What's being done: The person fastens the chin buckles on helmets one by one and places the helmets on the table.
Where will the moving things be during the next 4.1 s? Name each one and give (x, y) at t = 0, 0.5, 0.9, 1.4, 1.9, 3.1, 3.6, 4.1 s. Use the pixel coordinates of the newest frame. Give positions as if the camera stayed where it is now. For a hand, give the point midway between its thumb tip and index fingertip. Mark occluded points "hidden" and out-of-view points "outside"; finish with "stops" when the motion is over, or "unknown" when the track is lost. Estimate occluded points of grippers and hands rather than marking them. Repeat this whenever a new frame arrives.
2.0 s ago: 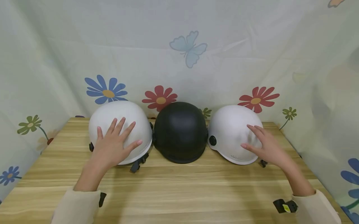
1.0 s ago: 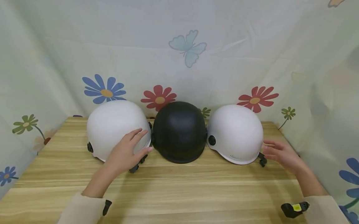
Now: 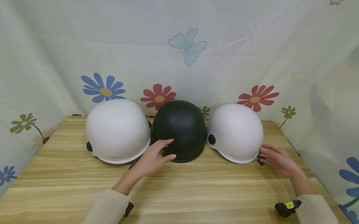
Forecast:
left hand: (172, 147) (187, 148) (197, 148) (206, 146) (212, 145) unknown

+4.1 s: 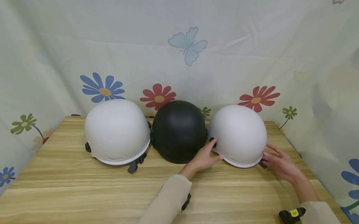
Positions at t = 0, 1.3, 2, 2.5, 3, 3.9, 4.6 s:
left hand: (216, 146) (212, 145) (213, 135) (216, 138) stops
right hand: (260, 149) (266, 135) (264, 130) (264, 130) (259, 128) (250, 133) (246, 138)

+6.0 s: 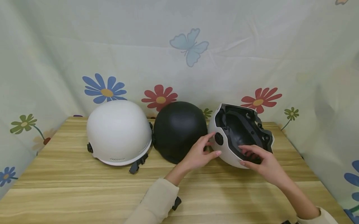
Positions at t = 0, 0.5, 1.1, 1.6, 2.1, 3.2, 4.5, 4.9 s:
white helmet: (240, 136) (242, 137) (243, 137) (243, 138) (244, 139) (243, 140) (243, 142) (245, 143)
right hand: (234, 154) (232, 158) (231, 160) (233, 161) (247, 156) (267, 135) (266, 129) (270, 130)

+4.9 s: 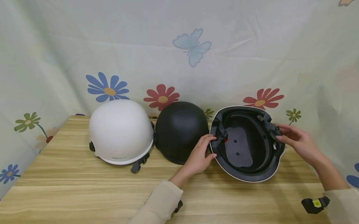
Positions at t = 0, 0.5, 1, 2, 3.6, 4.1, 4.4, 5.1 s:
right hand: (272, 131) (276, 132) (281, 139) (286, 145) (273, 166) (274, 169) (273, 170) (274, 161)

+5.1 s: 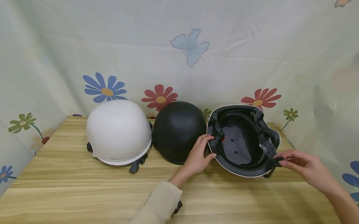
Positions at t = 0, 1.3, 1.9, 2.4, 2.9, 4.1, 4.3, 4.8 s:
left hand: (210, 145) (211, 145) (214, 144) (213, 144) (213, 145) (216, 142) (216, 141) (210, 137)
right hand: (272, 160) (253, 158) stops

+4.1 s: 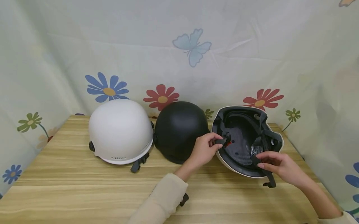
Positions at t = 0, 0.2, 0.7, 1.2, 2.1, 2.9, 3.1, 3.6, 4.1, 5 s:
left hand: (218, 142) (217, 141) (211, 137) (209, 138) (209, 132) (208, 133) (208, 132) (212, 132) (219, 136) (223, 140)
right hand: (251, 160) (252, 160) (252, 159) (251, 158) (251, 157) (251, 155) (251, 153) (253, 144) (244, 140) (235, 141)

